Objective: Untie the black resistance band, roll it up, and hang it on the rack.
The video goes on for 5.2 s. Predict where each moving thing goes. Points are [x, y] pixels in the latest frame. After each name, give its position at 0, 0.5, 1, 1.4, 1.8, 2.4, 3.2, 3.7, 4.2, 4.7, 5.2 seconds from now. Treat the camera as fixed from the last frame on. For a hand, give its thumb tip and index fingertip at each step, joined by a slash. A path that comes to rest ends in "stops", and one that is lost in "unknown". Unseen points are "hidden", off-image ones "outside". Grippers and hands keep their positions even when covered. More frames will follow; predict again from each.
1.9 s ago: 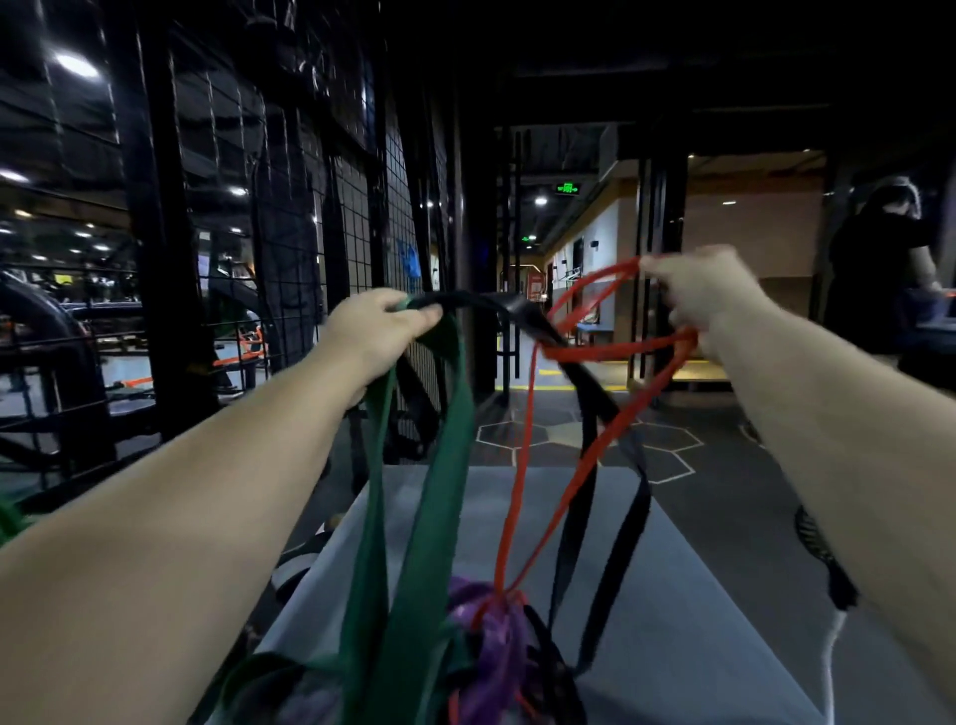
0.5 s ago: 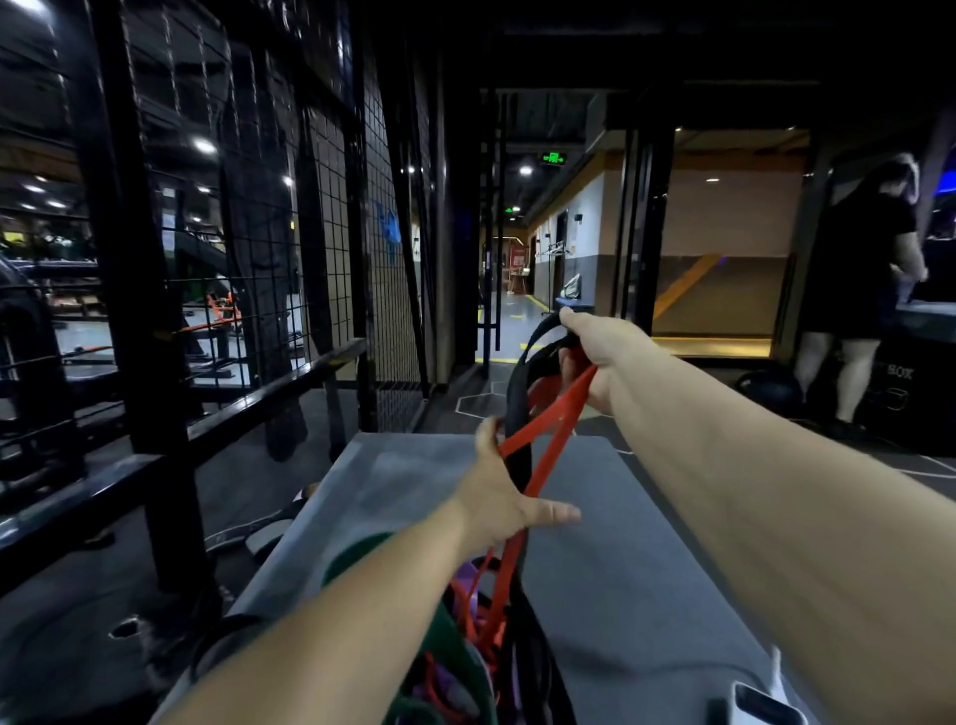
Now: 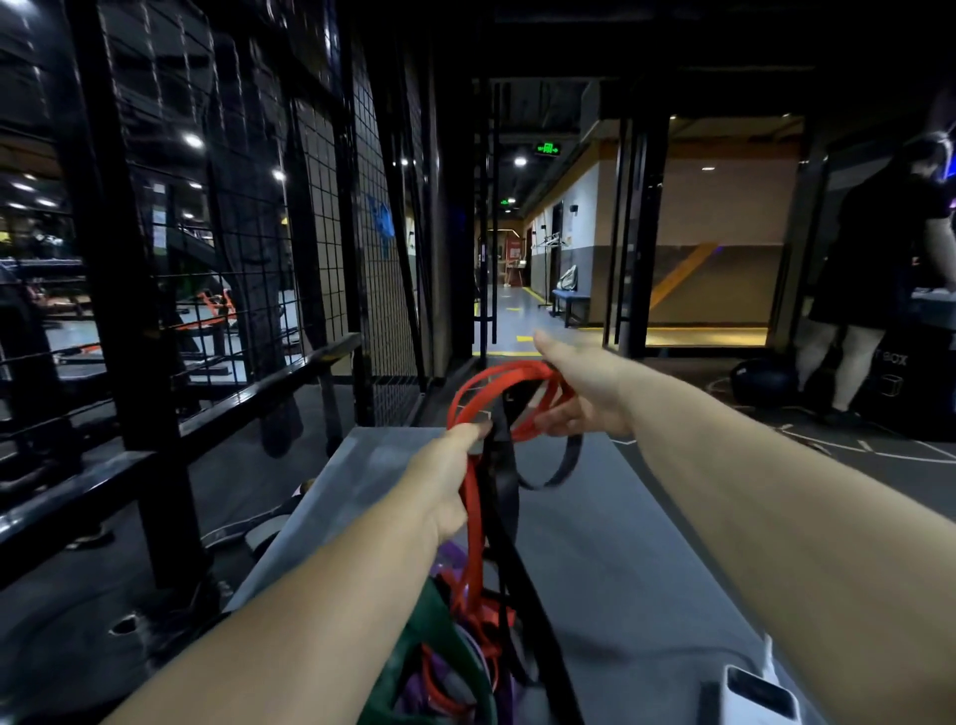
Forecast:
black resistance band: [503, 493] [504, 507] [494, 523] [519, 517] [593, 457] [596, 445] [586, 562] [576, 660] [564, 676] [582, 645] outside
red resistance band: [475, 486] [470, 515] [444, 525] [458, 512] [404, 511] [397, 539] [417, 598] [420, 594] [414, 605] stops
left hand: [493, 425]/[504, 440] [481, 427]/[494, 436] [474, 401]/[490, 432] [479, 398]/[492, 437] [398, 382]/[409, 439] [383, 439]/[384, 487] [380, 510]/[313, 489] [475, 623]/[464, 597] [460, 615]/[452, 601] [501, 547]/[492, 536] outside
right hand: [531, 333]/[526, 377] [487, 392]/[519, 411] [484, 441]/[474, 433] [479, 442]/[477, 441] [535, 335]/[535, 316] [641, 244]/[627, 237] [577, 414]/[576, 418] [523, 631]/[562, 583] [535, 617]/[561, 592] [556, 591]/[559, 542] outside

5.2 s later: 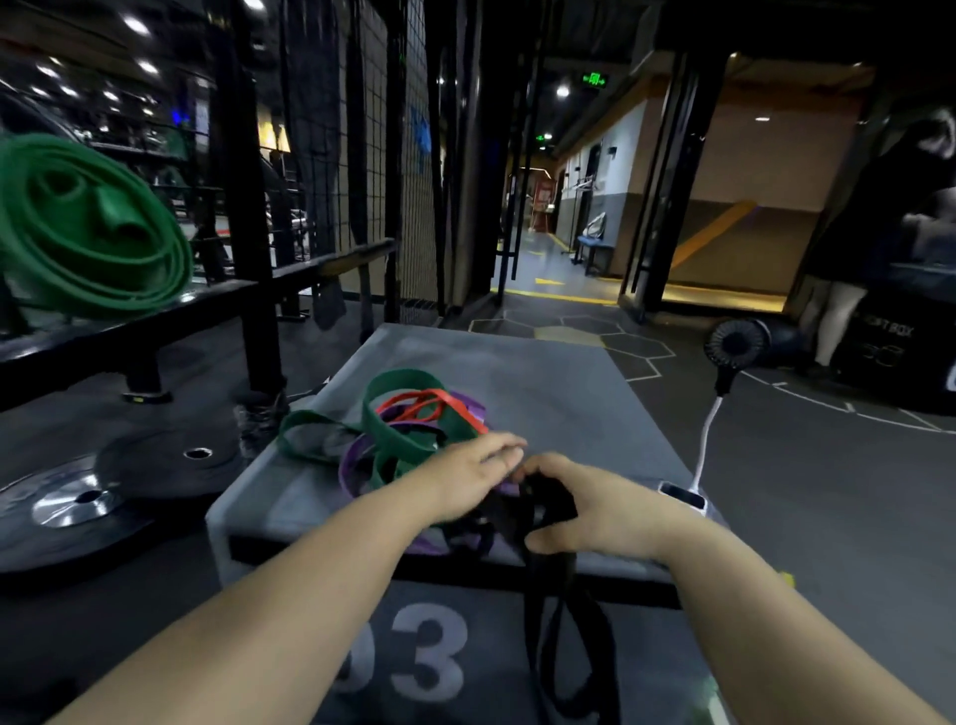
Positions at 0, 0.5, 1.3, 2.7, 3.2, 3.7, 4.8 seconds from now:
black resistance band: [548, 576] [514, 589] [519, 501] [549, 541] [566, 535] [557, 573] [560, 515]
left hand: [521, 453]/[528, 445] [510, 515]/[521, 494] [500, 487]/[499, 470] [531, 523]/[524, 507] [521, 526]/[523, 529] [537, 510]/[533, 497] [538, 590]/[530, 535]
right hand: [527, 548]/[508, 472] [519, 534]/[512, 494] [506, 494]/[518, 525] [528, 486]/[524, 529] [560, 473]/[557, 528] [539, 503]/[527, 562] [592, 432]/[578, 448]

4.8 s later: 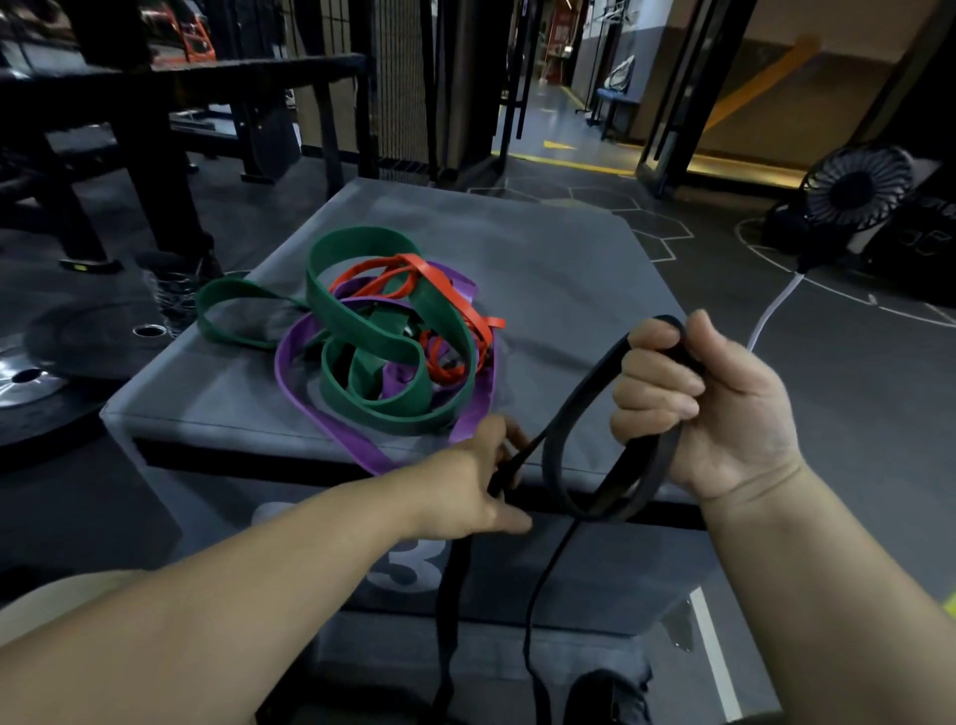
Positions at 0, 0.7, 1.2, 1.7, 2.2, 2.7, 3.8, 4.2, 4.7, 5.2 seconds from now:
black resistance band: [575, 433] [650, 427] [564, 440] [552, 439] [593, 416] [553, 472] [525, 520] [538, 506] [565, 506] [568, 459]
left hand: [534, 520]/[527, 451] [528, 494]/[548, 491] [549, 442]/[542, 445] [529, 449]/[517, 422] [543, 482]/[530, 448] [515, 389]/[523, 404] [542, 393]/[540, 424] [551, 417]/[539, 404] [552, 374]/[535, 416] [551, 427]/[565, 454]
right hand: [641, 315]/[618, 341] [713, 303]/[711, 305] [554, 375]/[551, 365] [539, 381]/[528, 399] [606, 339]/[593, 366] [534, 482]/[531, 496] [547, 439]/[547, 498] [587, 402]/[565, 483] [565, 439]/[525, 479] [612, 328]/[578, 339]

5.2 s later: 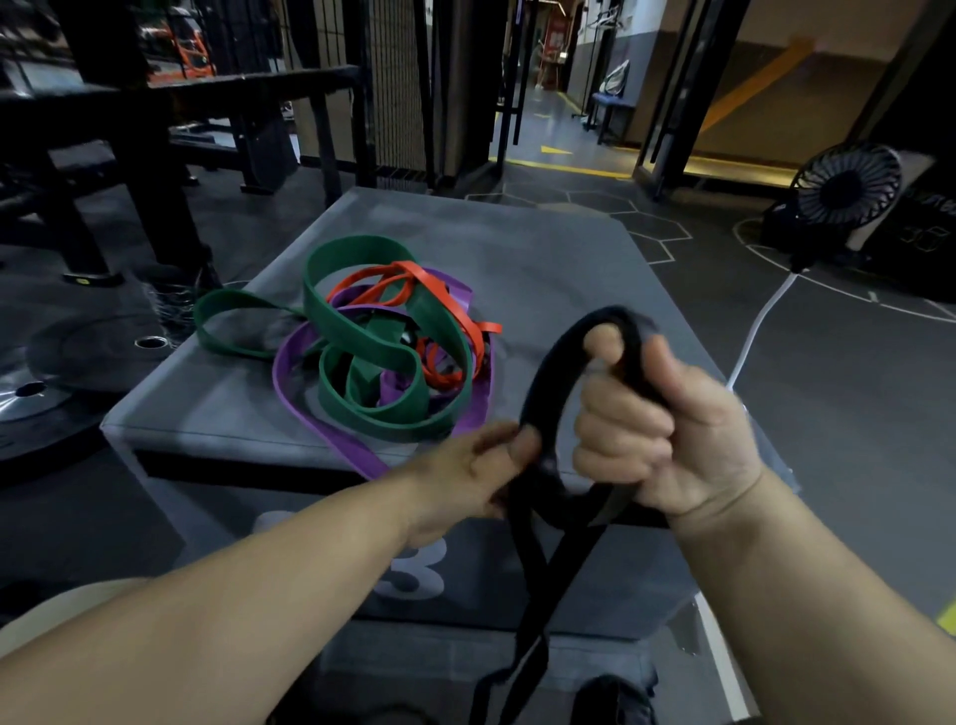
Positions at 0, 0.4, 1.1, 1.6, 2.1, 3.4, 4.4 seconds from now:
black resistance band: [560, 463] [655, 405] [631, 415] [583, 415] [591, 405] [538, 463] [583, 502]
left hand: [544, 432]/[559, 458] [543, 495]/[530, 481] [553, 506]/[555, 456] [550, 455]/[516, 412] [547, 454]/[516, 415] [490, 375]/[501, 391] [566, 435]/[556, 417]
right hand: [599, 332]/[566, 344] [742, 252]/[717, 247] [631, 333]/[672, 276] [539, 371]/[565, 322] [534, 378]/[545, 387] [526, 505]/[544, 516] [599, 441]/[594, 476]

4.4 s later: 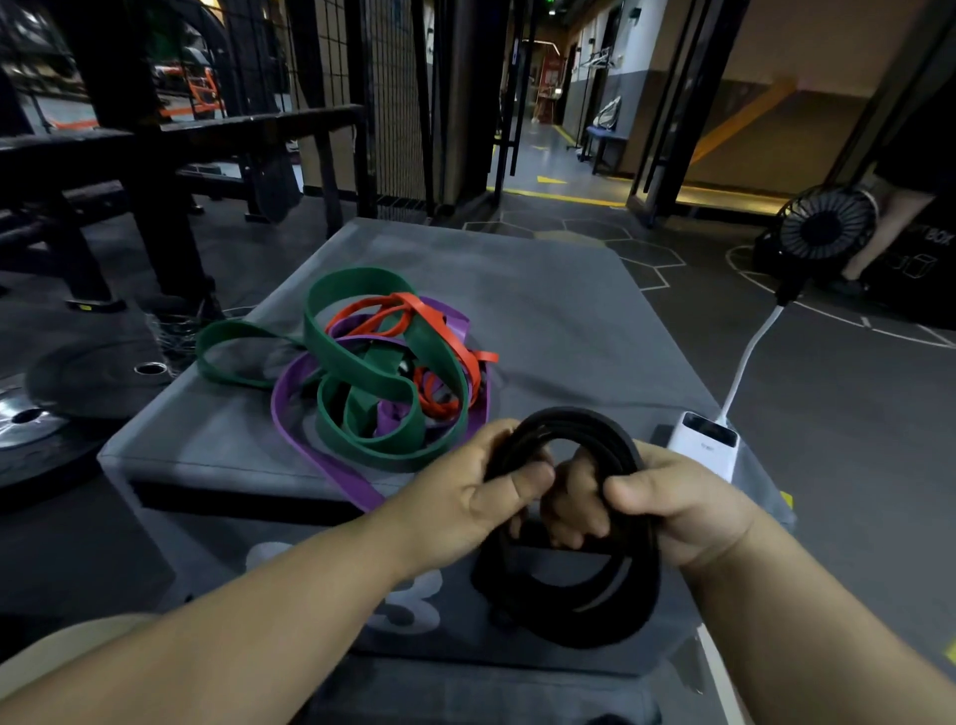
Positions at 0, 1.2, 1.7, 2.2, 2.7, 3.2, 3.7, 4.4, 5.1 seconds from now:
black resistance band: [575, 538] [667, 428] [726, 425] [728, 432] [729, 429] [722, 426] [705, 443] [581, 468] [607, 459]
left hand: [558, 471]/[549, 450] [547, 525]/[552, 531] [476, 494]/[512, 487] [485, 450]/[496, 430] [534, 511]/[517, 509] [537, 507]/[518, 488] [543, 531]/[555, 519] [528, 482]/[550, 470] [482, 462]/[513, 452]
right hand: [589, 478]/[586, 512] [807, 297]/[781, 342] [878, 293]/[853, 334] [848, 320]/[827, 359] [881, 321]/[861, 363] [921, 319]/[881, 355] [802, 313]/[805, 326] [545, 422]/[567, 409] [585, 423]/[599, 413]

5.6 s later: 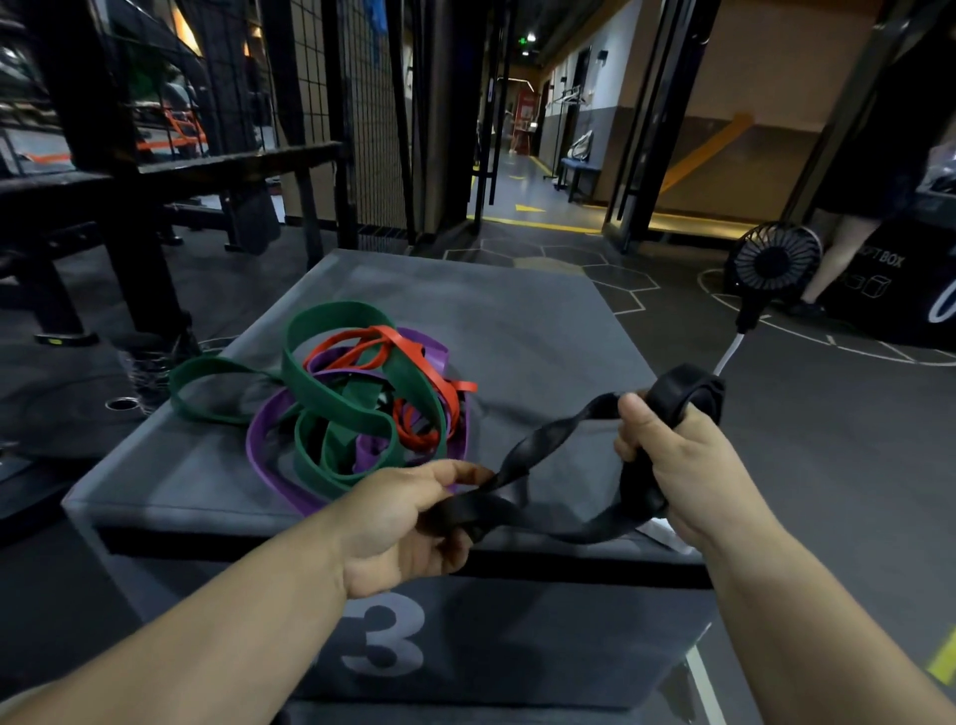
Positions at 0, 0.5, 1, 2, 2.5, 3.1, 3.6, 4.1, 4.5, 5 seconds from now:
black resistance band: [620, 463] [639, 460] [632, 460] [571, 502] [565, 481] [511, 514] [505, 544] [520, 562] [519, 577] [504, 576]
left hand: [461, 503]/[499, 481] [484, 503]/[501, 500] [486, 456]/[467, 464] [499, 519]/[526, 516] [464, 449]/[469, 448] [468, 465]/[446, 454] [479, 473]/[487, 481] [496, 488]/[495, 470] [514, 476]/[535, 461] [512, 501]/[511, 487]
right hand: [622, 388]/[628, 431] [644, 406]/[667, 430] [610, 408]/[645, 443] [538, 438]/[578, 473] [523, 489]/[551, 471] [482, 533]/[496, 544] [528, 513]/[550, 559] [559, 485]/[575, 541] [553, 478]/[568, 537] [523, 520]/[516, 519]

